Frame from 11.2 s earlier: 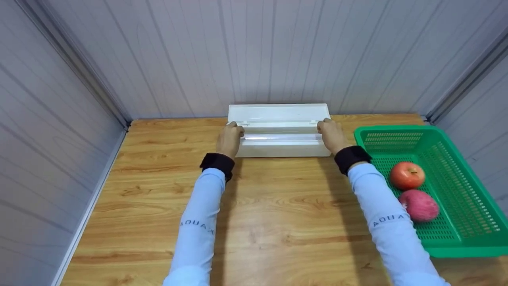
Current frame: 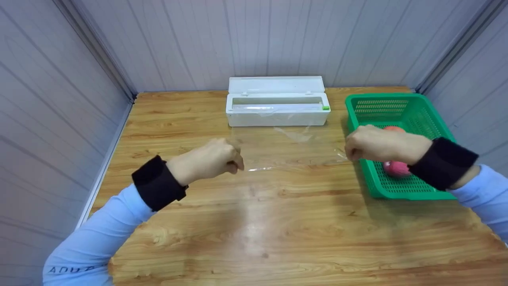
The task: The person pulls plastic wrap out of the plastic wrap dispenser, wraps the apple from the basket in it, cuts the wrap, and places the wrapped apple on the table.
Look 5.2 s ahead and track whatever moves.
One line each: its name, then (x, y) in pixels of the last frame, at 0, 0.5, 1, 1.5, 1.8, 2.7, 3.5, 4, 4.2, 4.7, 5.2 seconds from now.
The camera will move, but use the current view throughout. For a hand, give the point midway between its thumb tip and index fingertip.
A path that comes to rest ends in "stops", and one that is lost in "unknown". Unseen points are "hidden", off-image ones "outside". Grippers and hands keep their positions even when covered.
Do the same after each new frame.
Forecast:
clear plastic wrap: (286, 140) (284, 153) (281, 154) (281, 156) (281, 157) stops
left hand: (238, 169) (239, 193) (237, 196) (240, 198) (237, 199) (249, 183) (260, 172) (261, 179) stops
right hand: (351, 155) (344, 175) unknown

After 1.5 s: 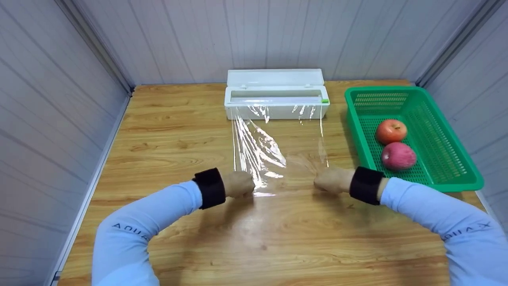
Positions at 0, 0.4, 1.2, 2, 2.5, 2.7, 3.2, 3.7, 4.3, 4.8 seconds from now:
pinkish-red apple: (398, 157) (398, 157) (398, 157) (398, 157) (398, 157) (401, 155) (395, 155) (393, 150) (398, 125) (315, 154)
left hand: (238, 191) (236, 192) (247, 176) (259, 165) (259, 172) (258, 174) (258, 175) (258, 176) (260, 179) (258, 183)
right hand: (322, 187) (323, 190) (310, 187) (340, 149) (396, 146) (397, 151) (387, 157) (385, 155) (387, 131) (308, 155)

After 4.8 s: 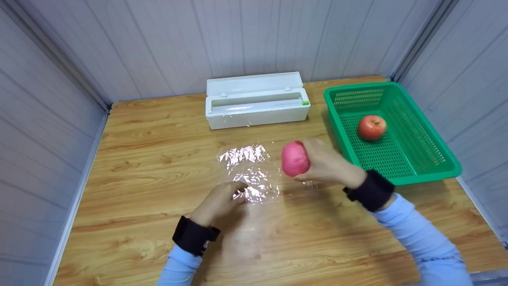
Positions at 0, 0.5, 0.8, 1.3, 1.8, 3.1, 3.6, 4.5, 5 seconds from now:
clear plastic wrap: (264, 160) (264, 160) (264, 160) (262, 158) (262, 158) (262, 155) (263, 150) (262, 144) (262, 141)
pinkish-red apple: (296, 159) (269, 176) (266, 181) (267, 181) (268, 180) (266, 180) (266, 178) (267, 169) (267, 166)
left hand: (246, 191) (250, 199) (250, 201) (255, 206) (254, 201) (251, 193) (258, 185) (261, 169) (262, 162)
right hand: (293, 159) (266, 177) (263, 179) (264, 181) (263, 180) (263, 179) (262, 177) (262, 167) (266, 161)

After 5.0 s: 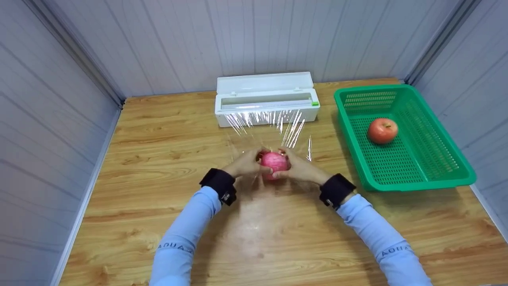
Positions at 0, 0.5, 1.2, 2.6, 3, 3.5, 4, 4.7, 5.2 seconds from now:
clear plastic wrap: (270, 141) (270, 140) (269, 138) (268, 135) (268, 133) (268, 130) (268, 129) (269, 125) (269, 124)
pinkish-red apple: (274, 165) (274, 165) (271, 161) (272, 155) (272, 152) (273, 149) (271, 147) (270, 140) (272, 138)
right hand: (273, 161) (290, 158) (274, 161) (269, 150) (270, 147) (272, 141) (270, 145) (269, 137) (271, 133)

